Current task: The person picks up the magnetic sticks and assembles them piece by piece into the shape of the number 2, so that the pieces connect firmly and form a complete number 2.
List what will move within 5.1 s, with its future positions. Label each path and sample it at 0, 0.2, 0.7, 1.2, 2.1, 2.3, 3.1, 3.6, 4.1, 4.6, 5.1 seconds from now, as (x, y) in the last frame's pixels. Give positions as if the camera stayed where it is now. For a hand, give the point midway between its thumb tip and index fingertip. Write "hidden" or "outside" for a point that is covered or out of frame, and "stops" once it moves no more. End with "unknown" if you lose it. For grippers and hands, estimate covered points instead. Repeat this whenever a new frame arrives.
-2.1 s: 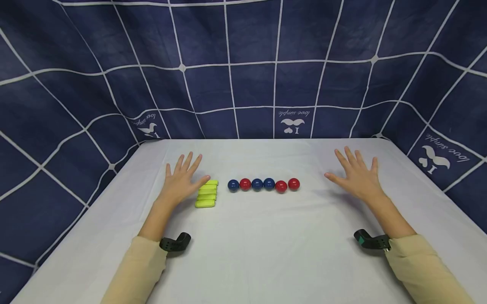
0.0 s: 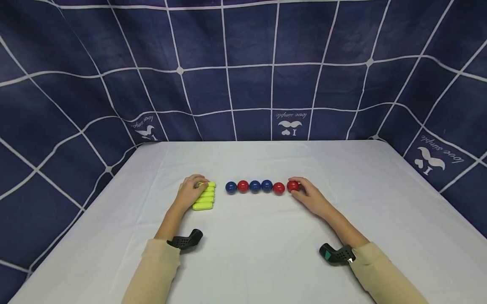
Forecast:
yellow-green magnetic stick: (208, 184) (207, 183) (204, 174) (229, 173) (263, 199) (262, 200) (265, 202) stops
red magnetic ball: (293, 187) (292, 187) (294, 186) (295, 184) (288, 192) (280, 200) stops
blue magnetic ball: (231, 187) (231, 187) (231, 187) (231, 187) (231, 187) (231, 187) (231, 187) (231, 187) (231, 187) (230, 187) (248, 201)
left hand: (204, 184) (202, 182) (201, 172) (227, 172) (261, 199) (261, 201) (263, 204) (265, 205) (236, 181) (232, 187) (246, 201)
right hand: (290, 187) (289, 187) (290, 186) (290, 183) (284, 190) (277, 200) (275, 202) stops

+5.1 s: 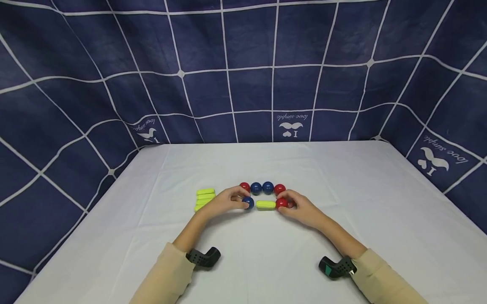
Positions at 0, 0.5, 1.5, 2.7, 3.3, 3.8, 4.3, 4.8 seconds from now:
yellow-green magnetic stick: (205, 197) (205, 197) (205, 197) (207, 196) (220, 181) (263, 214) (278, 225) (278, 222)
left hand: (247, 202) (247, 207) (244, 206) (208, 190) (220, 177) (263, 210) (278, 223) (278, 221)

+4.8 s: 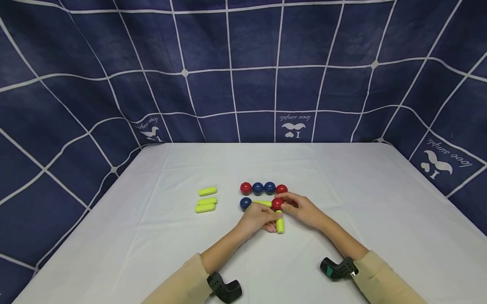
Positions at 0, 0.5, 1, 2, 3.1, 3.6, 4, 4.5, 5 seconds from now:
red magnetic ball: (246, 188) (246, 188) (243, 188) (239, 187) (278, 235) (282, 235) (284, 235) stops
left hand: (280, 221) (278, 220) (253, 188) (241, 185) (275, 239) (282, 237) (283, 234) (243, 193) (209, 188)

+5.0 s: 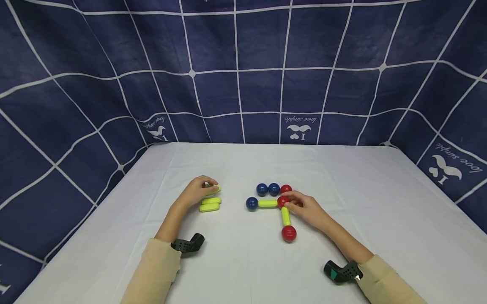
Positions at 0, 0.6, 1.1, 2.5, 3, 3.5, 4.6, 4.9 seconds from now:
yellow-green magnetic stick: (268, 203) (268, 203) (268, 203) (269, 193) stops
yellow-green magnetic stick: (285, 217) (285, 217) (285, 217) (287, 204) stops
yellow-green magnetic stick: (215, 189) (213, 188) (214, 182) (268, 216) (270, 218) stops
red magnetic ball: (283, 202) (283, 201) (284, 200) (284, 192) stops
blue magnetic ball: (252, 203) (252, 203) (252, 203) (254, 194) stops
red magnetic ball: (288, 233) (288, 233) (288, 233) (290, 220) stops
red magnetic ball: (286, 189) (286, 189) (286, 189) (286, 181) (282, 173) stops
left hand: (214, 187) (212, 189) (216, 182) (271, 220) stops
right hand: (282, 203) (282, 203) (282, 201) (282, 192) (281, 191) (282, 190) (278, 219) (278, 224)

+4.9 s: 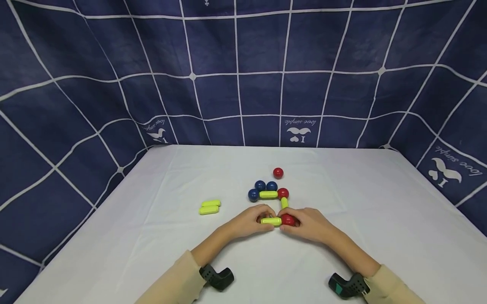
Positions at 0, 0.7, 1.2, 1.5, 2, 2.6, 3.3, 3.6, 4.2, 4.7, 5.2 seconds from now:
blue magnetic ball: (260, 186) (260, 186) (261, 185) (259, 185) (259, 178) (254, 213) (255, 218) stops
left hand: (273, 226) (258, 178) (260, 182) (257, 182) (261, 176) (256, 212) (257, 219) (256, 219) (256, 220) (252, 209) (216, 195)

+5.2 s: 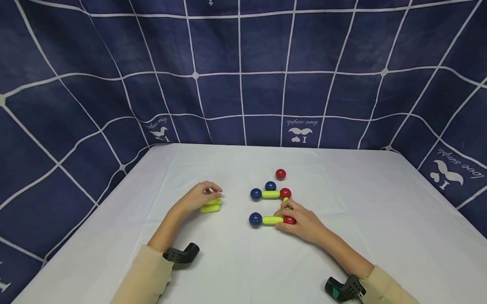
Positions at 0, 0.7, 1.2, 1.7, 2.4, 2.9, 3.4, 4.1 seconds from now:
yellow-green magnetic stick: (213, 202) (212, 201) (210, 193) (229, 197) (247, 237) (253, 238) stops
left hand: (218, 194) (210, 199) (208, 189) (227, 194) (244, 236) (251, 236) (249, 233) (263, 222)

